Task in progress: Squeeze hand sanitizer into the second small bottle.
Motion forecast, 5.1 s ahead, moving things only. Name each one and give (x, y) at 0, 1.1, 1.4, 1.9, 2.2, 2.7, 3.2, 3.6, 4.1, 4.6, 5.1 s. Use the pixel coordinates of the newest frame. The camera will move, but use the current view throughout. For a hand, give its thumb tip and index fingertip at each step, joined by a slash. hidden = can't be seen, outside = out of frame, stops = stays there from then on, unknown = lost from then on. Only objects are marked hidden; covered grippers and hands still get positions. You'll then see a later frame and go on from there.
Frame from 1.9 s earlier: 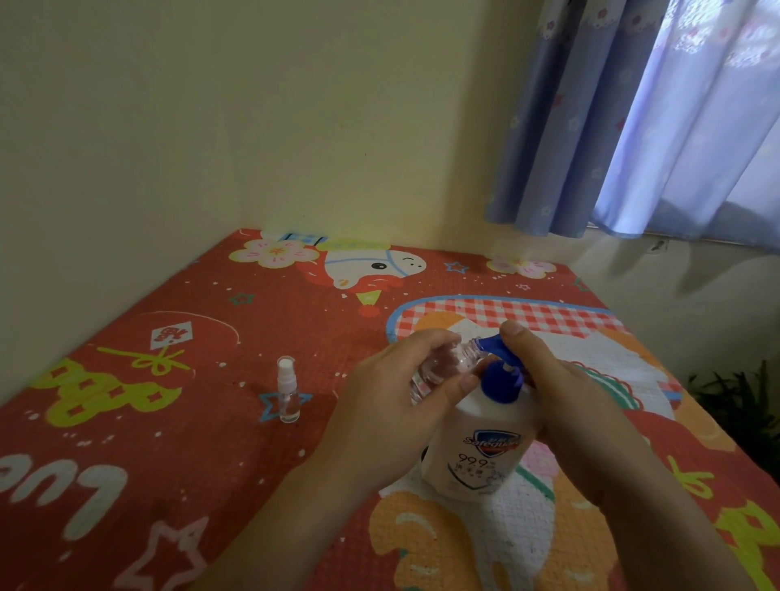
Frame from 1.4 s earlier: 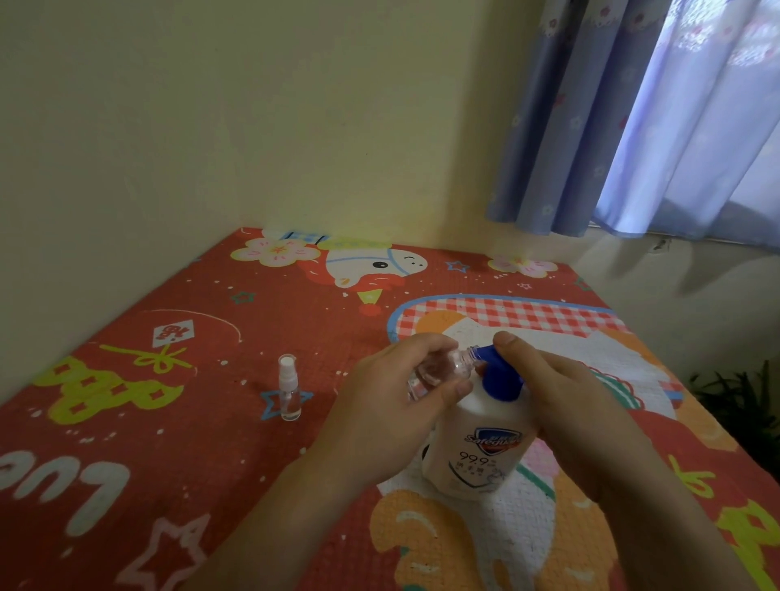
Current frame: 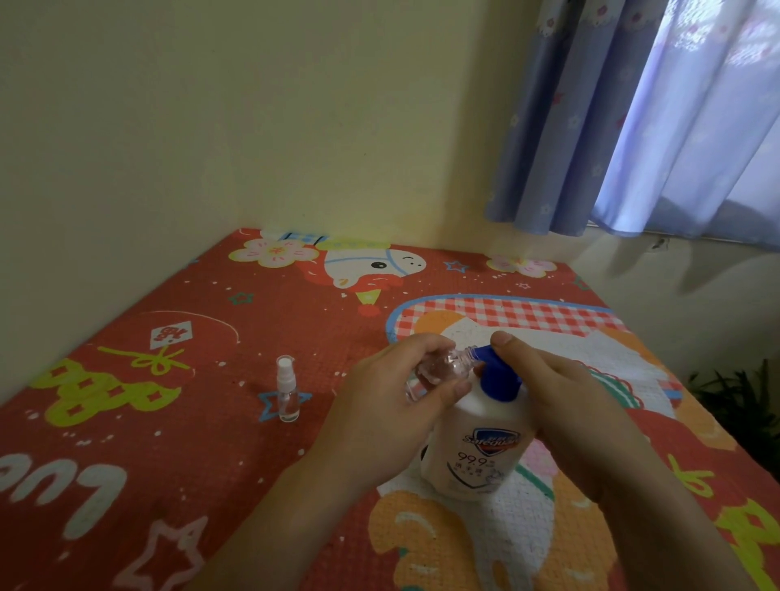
right hand: (498, 334)/(478, 368) (497, 323)/(464, 358) (499, 332)/(481, 365) (511, 325)/(476, 373) (507, 321)/(467, 367) (501, 328)/(467, 367) (501, 332)/(482, 368) (513, 317)/(462, 352) (508, 324)/(468, 367) (497, 334)/(483, 376) (505, 322)/(463, 360)

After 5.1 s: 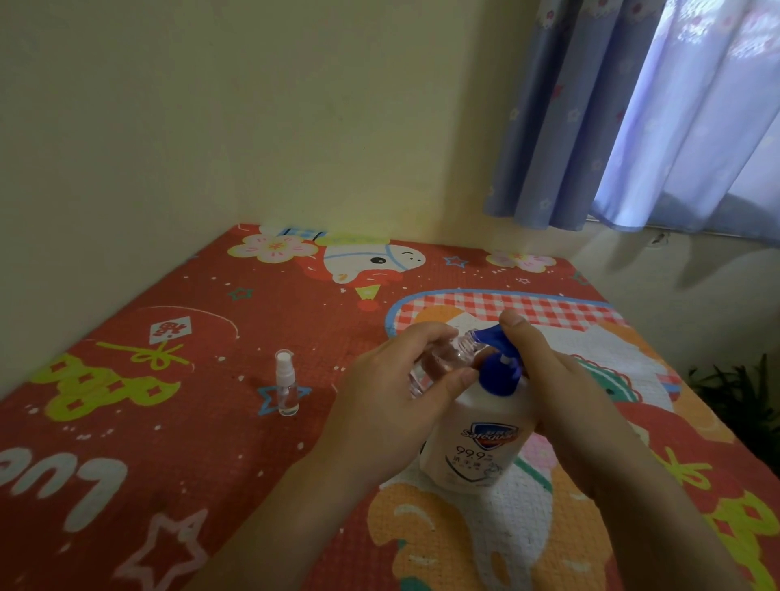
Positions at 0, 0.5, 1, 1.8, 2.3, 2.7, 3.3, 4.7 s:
right hand: (504, 315)/(461, 354) (503, 317)/(464, 358) (501, 324)/(484, 355) (507, 312)/(466, 366) (501, 321)/(476, 360) (496, 326)/(479, 362) (508, 310)/(464, 356) (508, 308)/(466, 336)

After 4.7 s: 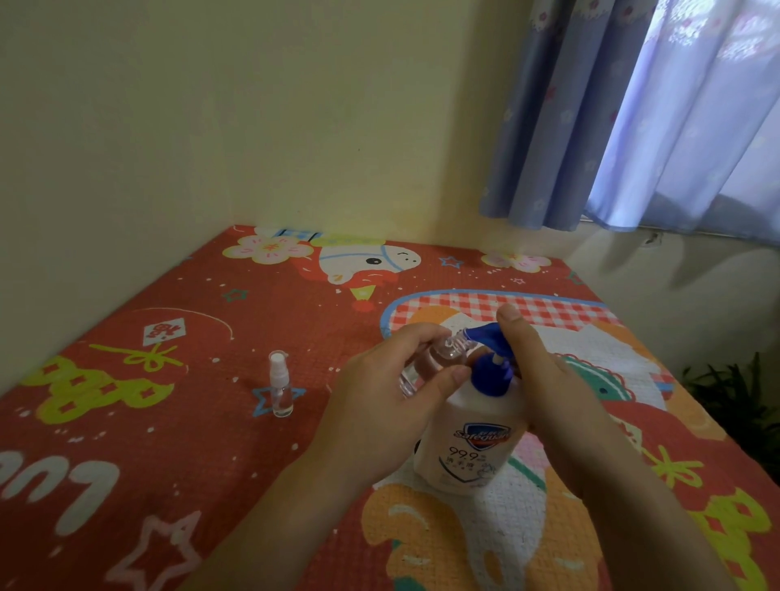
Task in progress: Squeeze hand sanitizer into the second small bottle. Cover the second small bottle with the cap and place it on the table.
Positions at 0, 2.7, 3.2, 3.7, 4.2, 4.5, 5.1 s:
small clear bottle: (434, 359) (432, 363) (432, 357) (422, 354) (371, 349) (335, 359) (272, 380)
left hand: (462, 368)/(457, 333) (458, 370)/(452, 334) (459, 364)/(458, 334) (445, 357)/(449, 338) (392, 344)/(390, 330) (353, 352)/(350, 339) (294, 372)/(285, 357)
right hand: (499, 307)/(459, 336) (484, 317)/(460, 347) (485, 313)/(456, 348) (503, 303)/(467, 358) (475, 318)/(468, 315) (439, 333)/(436, 323) (328, 404)/(338, 369)

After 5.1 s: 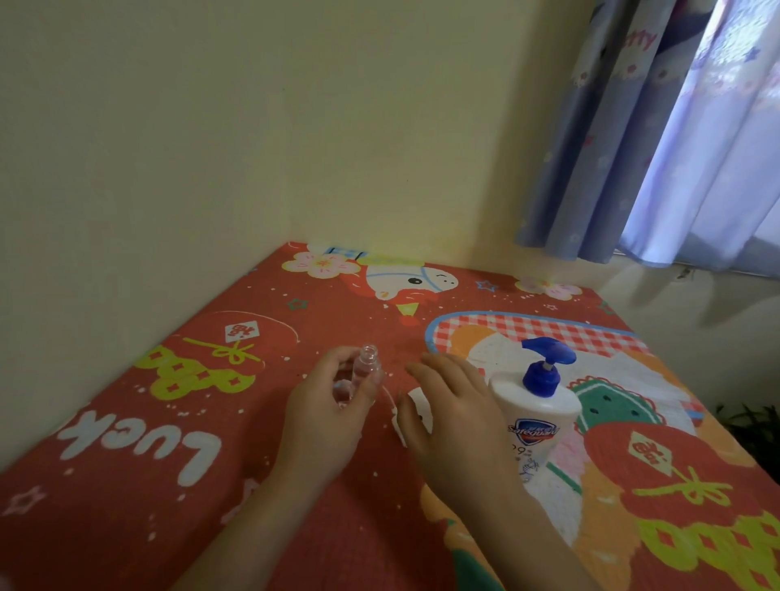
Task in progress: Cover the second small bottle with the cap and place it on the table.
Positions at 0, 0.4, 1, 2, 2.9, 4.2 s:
small clear bottle: (362, 372) (354, 381) (353, 388) (347, 391) (356, 401) (366, 410)
white spray cap with tube: (395, 406) (395, 406) (396, 405) (411, 358) (386, 373) (390, 379)
left hand: (379, 367)/(373, 354) (370, 382)/(358, 360) (366, 392)/(354, 366) (364, 391)/(353, 366) (376, 399)/(368, 377) (389, 408)/(386, 396)
right hand: (405, 395)/(411, 368) (381, 417)/(396, 387) (397, 417)/(395, 400) (414, 360)/(405, 343) (383, 380)/(376, 351) (373, 381)/(396, 393)

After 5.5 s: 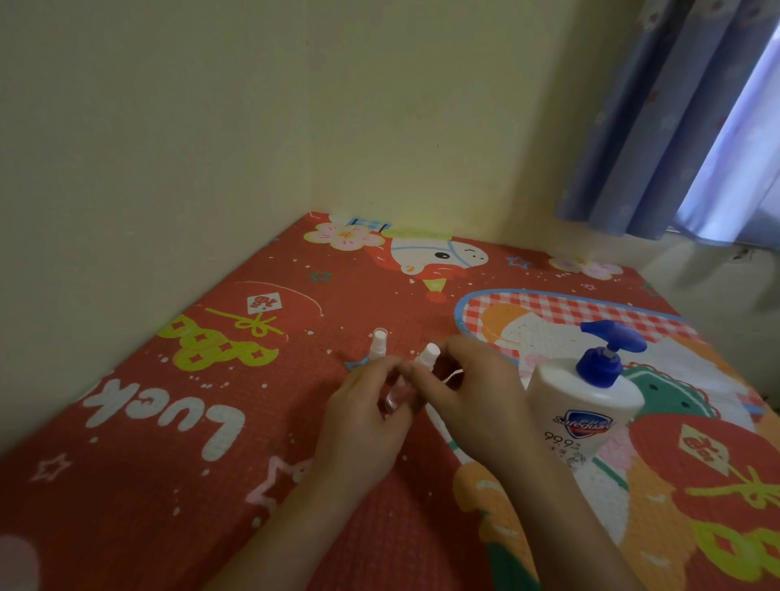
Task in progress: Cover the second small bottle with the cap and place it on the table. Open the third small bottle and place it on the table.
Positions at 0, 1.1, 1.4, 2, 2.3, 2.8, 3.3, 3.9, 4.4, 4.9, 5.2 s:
small clear bottle: (400, 389) (403, 387) (403, 385) (406, 372) (395, 371) (396, 372) (416, 365) stops
white spray cap with tube: (427, 357) (428, 355) (428, 353) (422, 341) (409, 343) stops
small clear bottle: hidden hidden hidden hidden (492, 403) (492, 403) hidden hidden (480, 393) (464, 373) (446, 361)
white spray cap with tube: hidden hidden hidden (511, 390) (511, 390) (511, 390) hidden hidden (498, 382) (503, 347) (483, 336)
left hand: (420, 387)/(415, 373) (422, 379)/(415, 367) (420, 378)/(416, 364) (386, 369)/(381, 358) (367, 362)/(374, 358) (376, 360)/(382, 360) (434, 380)/(442, 378) (508, 389)/(488, 364) (496, 392)/(480, 399) (464, 382)/(460, 373) (441, 376)/(436, 354)
right hand: (410, 361)/(420, 368) (416, 363)/(424, 372) (418, 359)/(427, 371) (414, 341)/(413, 361) (404, 347)/(406, 362) (402, 367)/(408, 341) (446, 453)/(436, 438) (445, 503)/(439, 485) (449, 506)/(439, 485) (458, 485)/(450, 451) (466, 422)/(476, 377)

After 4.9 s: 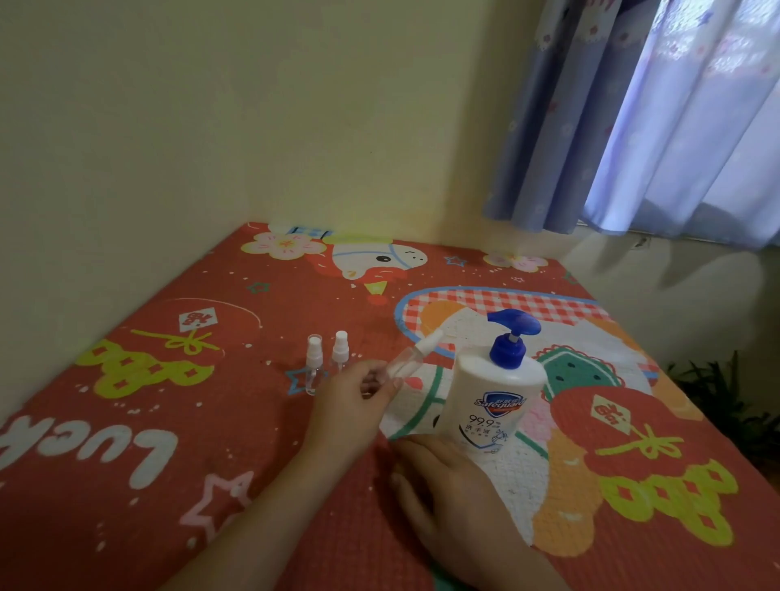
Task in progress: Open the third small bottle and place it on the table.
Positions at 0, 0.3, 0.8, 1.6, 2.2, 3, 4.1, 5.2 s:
small clear bottle: (395, 369) (376, 360) (353, 362) (340, 368) (340, 371) (338, 375) (339, 375) (297, 356)
white spray cap with tube: (430, 341) (410, 333) (402, 338) (385, 358) (381, 361) (382, 365) (385, 366) (386, 347)
left hand: (398, 378)/(394, 370) (375, 375)/(368, 354) (347, 380)/(344, 351) (341, 377)/(336, 346) (344, 383)/(342, 353) (336, 385)/(336, 353) (333, 385)/(333, 354) (312, 363)/(299, 338)
right hand: (393, 475)/(386, 444) (395, 415)/(404, 372) (383, 335)/(390, 332) (366, 347)/(364, 359) (366, 358)/(363, 362) (363, 355)/(363, 370) (362, 348)/(360, 357) (382, 343)/(388, 337)

